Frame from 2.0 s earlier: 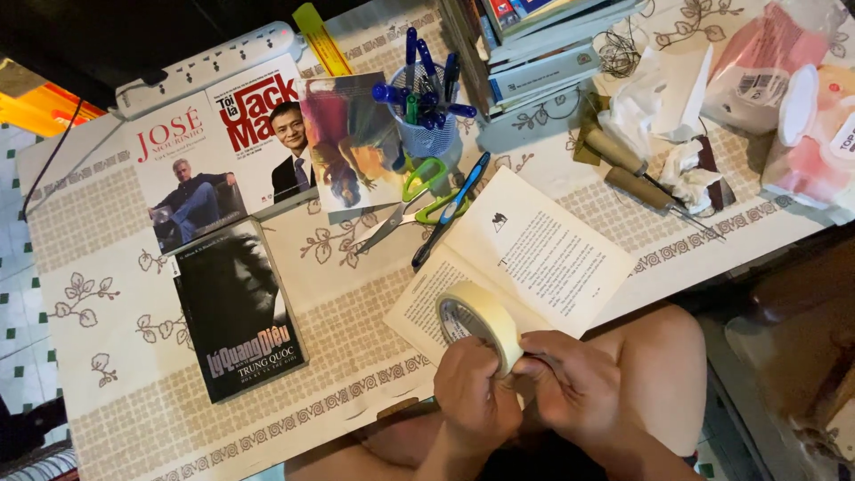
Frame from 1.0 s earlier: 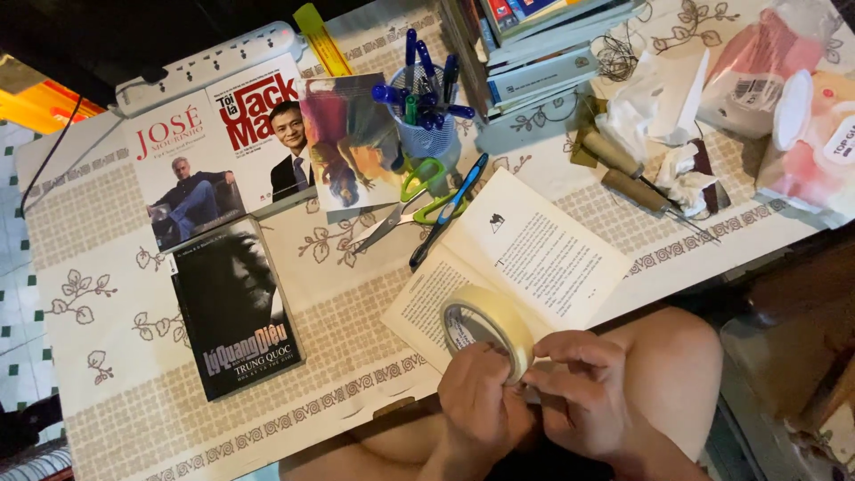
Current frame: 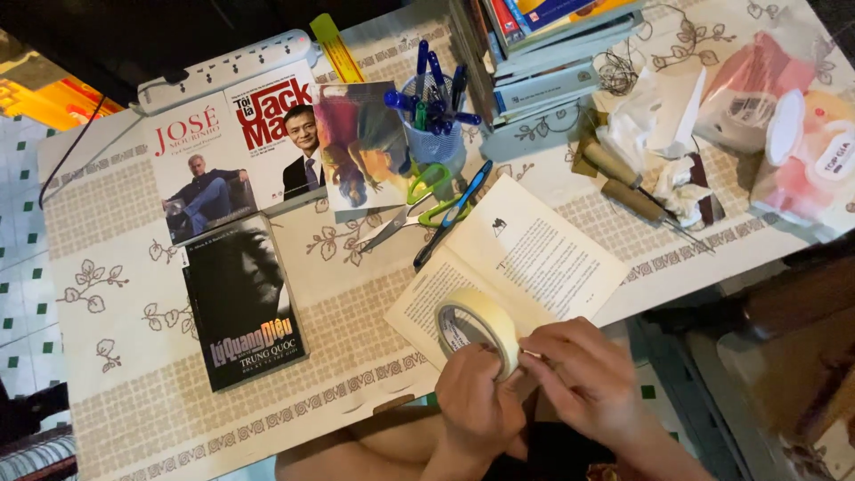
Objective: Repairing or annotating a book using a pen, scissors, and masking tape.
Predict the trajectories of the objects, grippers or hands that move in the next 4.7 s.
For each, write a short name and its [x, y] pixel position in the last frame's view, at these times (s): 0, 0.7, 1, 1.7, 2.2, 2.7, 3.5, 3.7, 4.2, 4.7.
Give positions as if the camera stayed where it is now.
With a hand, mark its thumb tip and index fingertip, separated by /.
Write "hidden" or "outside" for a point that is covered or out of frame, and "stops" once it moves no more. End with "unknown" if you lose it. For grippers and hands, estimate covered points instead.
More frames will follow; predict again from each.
roll of masking tape: [476, 334] [492, 333] [494, 334] [501, 325] [470, 358] [479, 384] [496, 393] [467, 375] [388, 353] [387, 359]
left hand: [505, 368]/[500, 375] [517, 367]/[518, 364] [527, 364]/[521, 370] [520, 359]/[516, 363] [477, 395]/[490, 392] [478, 410]/[488, 412] [478, 410]/[494, 405] [440, 386]/[453, 376] [363, 326]/[355, 309] [367, 328]/[346, 305]
right hand: [524, 361]/[524, 344] [545, 363]/[545, 344] [545, 355]/[550, 348] [550, 360]/[557, 366] [508, 414]/[521, 424] [488, 438]/[490, 404] [492, 415]/[519, 438] [464, 402]/[485, 420] [447, 213]/[427, 195] [447, 202]/[411, 197]

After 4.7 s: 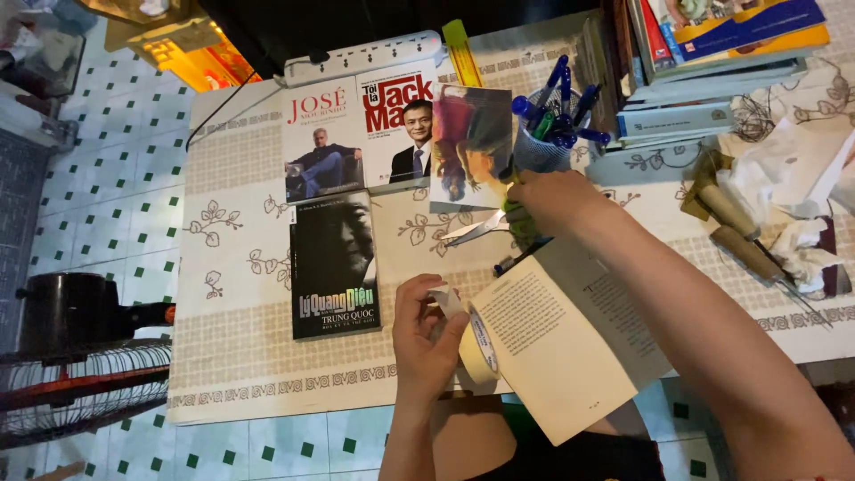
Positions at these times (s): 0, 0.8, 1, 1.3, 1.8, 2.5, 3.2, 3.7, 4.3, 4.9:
roll of masking tape: [477, 346] [470, 343] [468, 343] [467, 345] [471, 345] [471, 345] [445, 325] [422, 271] [435, 263] [435, 263]
green-handled scissors: [497, 220] [537, 226] [543, 278] [525, 291] [523, 293] [523, 293] [565, 280] [602, 325] [594, 304] [577, 309]
blue toothbrush: [532, 249] [541, 226] [541, 204] stops
small piece of masking tape: hidden hidden hidden hidden hidden hidden [421, 317] [454, 250] [504, 328] [512, 335]
left hand: [463, 313]/[447, 287] [461, 313]/[443, 282] [461, 313]/[440, 280] [466, 316]/[446, 283] [468, 320]/[448, 284] [468, 323]/[448, 286] [454, 329]/[386, 285] [443, 274]/[447, 247] [506, 333]/[511, 328] [504, 328]/[488, 326]
right hand: [550, 214]/[512, 202] [568, 247]/[556, 212] [576, 320]/[565, 272] [556, 310]/[558, 287] [545, 304]/[552, 285] [543, 311]/[555, 295] [580, 318]/[588, 288] [610, 360]/[625, 342] [542, 352]/[546, 324] [532, 355]/[545, 329]

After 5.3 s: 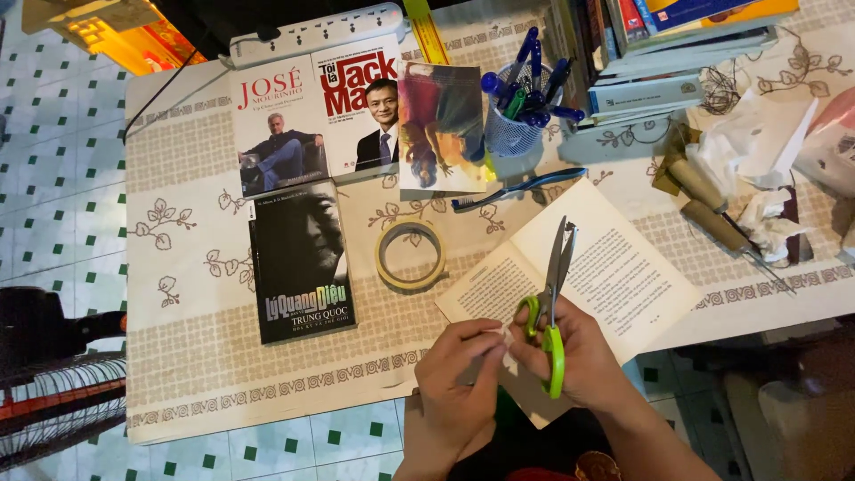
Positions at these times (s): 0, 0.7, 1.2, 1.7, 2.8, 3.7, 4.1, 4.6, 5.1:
green-handled scissors: [549, 297] [552, 292] [550, 289] [525, 323] [502, 377] [506, 382] [503, 380] [499, 373] [497, 370]
small piece of masking tape: [504, 331] [498, 330] [496, 328] [460, 317] [466, 331] [463, 326] [464, 325] [460, 326] [455, 325]
left hand: [501, 343]/[503, 338] [501, 340]/[491, 321] [494, 338]/[485, 322] [465, 332]/[444, 306] [472, 353]/[453, 320] [471, 348]/[451, 318] [470, 346]/[450, 316] [463, 345]/[449, 319] [464, 346]/[435, 313]
right hand: [514, 346]/[520, 322] [513, 342]/[522, 317] [514, 338]/[521, 312] [515, 370]/[525, 360] [522, 436]/[491, 396] [516, 421]/[508, 403] [505, 414]/[505, 402] stops

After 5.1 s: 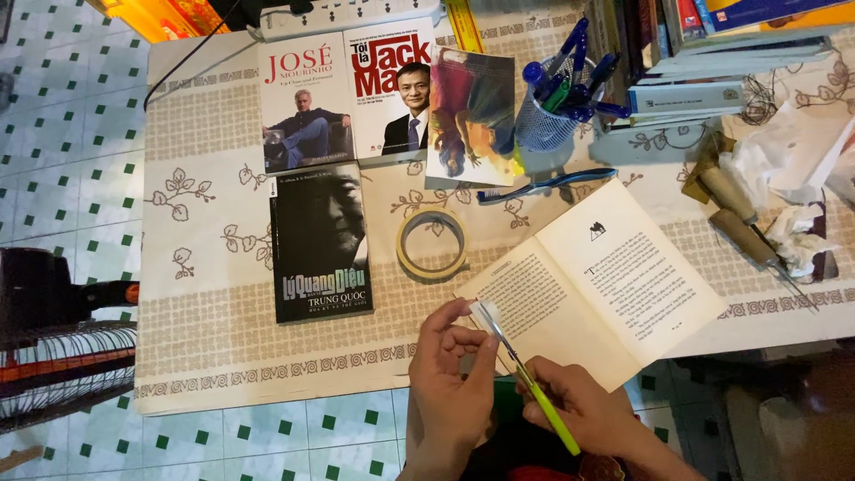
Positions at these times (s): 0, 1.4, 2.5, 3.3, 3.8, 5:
green-handled scissors: [520, 366] [517, 354] [523, 362] [552, 308] [539, 227] [539, 226]
small piece of masking tape: [486, 317] [479, 311] [486, 317] [467, 327] [470, 340] [604, 309]
left hand: [494, 339]/[466, 303] [484, 329]/[446, 300] [479, 324]/[449, 304] [459, 324]/[442, 300] [453, 326]/[436, 303] [422, 273]/[410, 243]
right hand: [523, 408]/[527, 399] [514, 394]/[537, 395] [527, 408]/[535, 397] [549, 352]/[561, 327] [559, 259]/[575, 218] [607, 308]/[607, 316]

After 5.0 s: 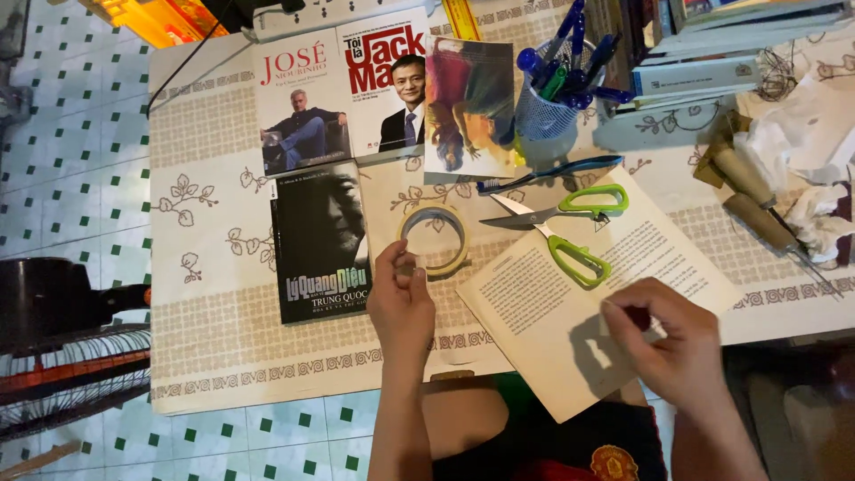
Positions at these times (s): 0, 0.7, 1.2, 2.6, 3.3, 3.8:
small piece of masking tape: [604, 307] [684, 320] [752, 339] [655, 341] [638, 354] [632, 343]
left hand: [418, 273]/[405, 243] [430, 261]/[388, 229] [440, 262]/[379, 241] [653, 344]/[657, 353] [607, 334]/[627, 308] [603, 322]/[615, 312]
right hand: [607, 306]/[607, 315] [697, 313]/[697, 320] [763, 342]/[760, 340] [657, 373]/[652, 351] [665, 367]/[663, 371] [645, 340]/[656, 373]

